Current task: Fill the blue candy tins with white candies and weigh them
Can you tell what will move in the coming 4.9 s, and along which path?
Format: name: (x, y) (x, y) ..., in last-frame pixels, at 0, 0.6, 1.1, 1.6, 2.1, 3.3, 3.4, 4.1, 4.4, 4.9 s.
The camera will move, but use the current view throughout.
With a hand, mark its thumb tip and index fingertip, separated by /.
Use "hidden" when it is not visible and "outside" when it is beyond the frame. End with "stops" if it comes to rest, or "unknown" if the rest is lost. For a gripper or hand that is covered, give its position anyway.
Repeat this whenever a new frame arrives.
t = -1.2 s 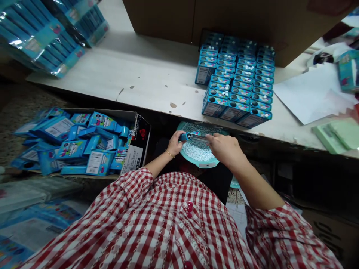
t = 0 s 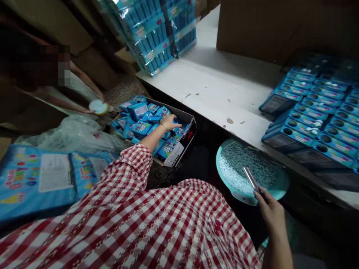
metal scoop: (251, 179) (249, 183) (260, 181) (238, 167) (254, 166) (235, 164) (233, 164) (254, 169) (258, 169) (235, 165)
blue candy box: (177, 132) (168, 135) (203, 178) (201, 168) (230, 158) (225, 150) (223, 148) (239, 161) (237, 159) (227, 151)
left hand: (182, 125)/(179, 119) (169, 137)/(172, 127) (213, 181)/(216, 174) (206, 173)/(208, 157) (230, 164)/(231, 153) (225, 156)/(225, 146) (223, 154)/(223, 144) (233, 164)/(241, 157) (232, 162)/(239, 155) (226, 156)/(227, 147)
right hand: (256, 193)/(257, 187) (251, 194)/(253, 188) (268, 190)/(265, 185) (237, 167)/(236, 165) (259, 178)/(255, 171) unknown

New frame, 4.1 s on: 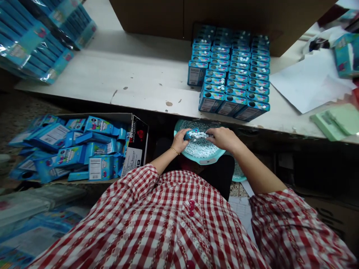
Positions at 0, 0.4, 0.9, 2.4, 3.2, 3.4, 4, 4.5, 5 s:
metal scoop: (201, 135) (203, 134) (193, 140) (194, 142) (200, 136) (199, 135) (193, 145) (199, 136) (222, 133)
blue candy box: (191, 134) (189, 134) (178, 131) (179, 131) (190, 134) (190, 134) (181, 133) (190, 134) (181, 112)
left hand: (188, 140)/(191, 130) (187, 139)/(189, 130) (179, 136)/(176, 128) (180, 136)/(177, 128) (187, 139)/(190, 131) (187, 139)/(190, 131) (180, 138)/(179, 130) (186, 139)/(189, 131) (184, 118)/(178, 107)
right hand: (208, 138)/(206, 135) (213, 137)/(210, 134) (192, 144)/(190, 142) (194, 144)/(191, 143) (206, 139)/(205, 135) (204, 138)/(205, 137) (198, 148)/(195, 145) (205, 141)/(204, 137) (231, 143)/(229, 136)

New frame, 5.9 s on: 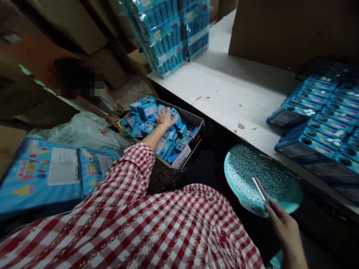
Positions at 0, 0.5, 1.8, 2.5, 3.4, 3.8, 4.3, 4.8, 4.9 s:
metal scoop: (261, 191) (258, 189) (241, 173) (268, 177) (267, 175) (267, 173) (266, 173) (243, 172) (244, 172)
blue candy box: (173, 116) (178, 122) (219, 164) (250, 166) (235, 153) (243, 157) (248, 165) (234, 154) (232, 152)
left hand: (179, 123)/(173, 111) (175, 118)/(174, 112) (219, 168)/(221, 158) (246, 170)/(250, 162) (236, 160)/(232, 150) (240, 162)/(240, 154) (244, 169)/(248, 162) (234, 159)/(231, 150) (233, 158)/(229, 148)
right hand: (265, 206)/(266, 200) (262, 203)/(263, 198) (239, 175)/(239, 172) (278, 191)/(272, 182) unknown

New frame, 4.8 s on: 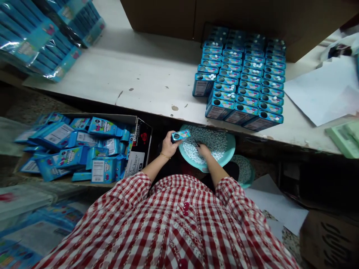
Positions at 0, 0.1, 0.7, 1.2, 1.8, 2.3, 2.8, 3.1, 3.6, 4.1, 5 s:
metal scoop: (197, 144) (198, 144) (204, 142) (214, 142) (197, 142) (204, 142) (223, 135) (226, 150) (213, 151) (210, 150) (198, 144)
blue candy box: (181, 135) (178, 134) (197, 139) (193, 138) (179, 134) (196, 139) (191, 129) (200, 95) (201, 91) stops
blue candy box: hidden hidden hidden hidden hidden hidden hidden hidden hidden (99, 158) (160, 169)
left hand: (182, 140)/(176, 134) (180, 139)/(174, 133) (193, 144)/(193, 136) (191, 143)/(189, 135) (179, 139)/(175, 133) (192, 143)/(192, 136) (190, 134)/(186, 126) (200, 99)/(195, 86) (129, 130)/(122, 124) (108, 165)/(103, 155) (162, 174)/(158, 165)
right hand: (199, 147)/(197, 144) (197, 147)/(195, 144) (212, 147)/(210, 144) (223, 148)/(221, 144) (202, 149)/(201, 146) (210, 147)/(209, 142) (234, 145)/(231, 137) (234, 161)/(232, 154) (218, 161)/(220, 154) (214, 159)/(216, 154) (195, 148)/(194, 145)

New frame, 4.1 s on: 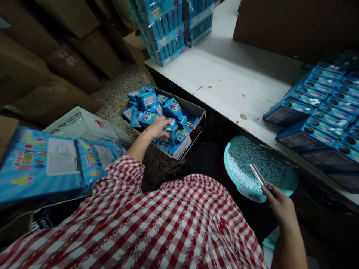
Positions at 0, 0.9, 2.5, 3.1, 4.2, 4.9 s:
metal scoop: (259, 176) (242, 163) hidden (266, 166) (243, 160) (267, 164)
blue candy box: (168, 129) (205, 163) (240, 150) (250, 154) (238, 142) (249, 155)
left hand: (171, 137)/(171, 128) (205, 168)/(204, 159) (238, 154)/(240, 143) (245, 158)/(250, 147) (238, 147)/(237, 136) (244, 159)/(250, 150)
right hand: (263, 189)/(264, 184) (237, 164)/(236, 161) unknown

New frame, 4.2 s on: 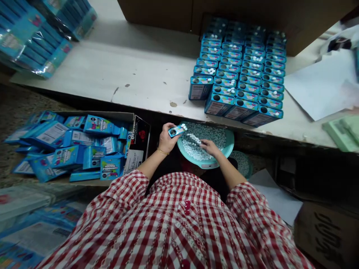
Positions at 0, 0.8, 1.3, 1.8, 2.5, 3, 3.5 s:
metal scoop: (195, 140) (205, 138) (204, 142) (200, 141) (212, 141) (197, 144) (204, 141)
blue candy box: (178, 131) (194, 136) (184, 134) (181, 133) (192, 137) (181, 134) (195, 137)
left hand: (180, 135)/(174, 126) (192, 141)/(191, 131) (185, 139)/(181, 129) (184, 137)/(179, 130) (192, 141)/(192, 135) (183, 138)/(180, 131) (194, 141)/(194, 134)
right hand: (200, 145)/(198, 143) (214, 143)/(212, 141) (206, 145)/(206, 142) (206, 149)/(203, 146) (220, 146)/(216, 141) (203, 148)/(201, 145) (211, 146)/(208, 141)

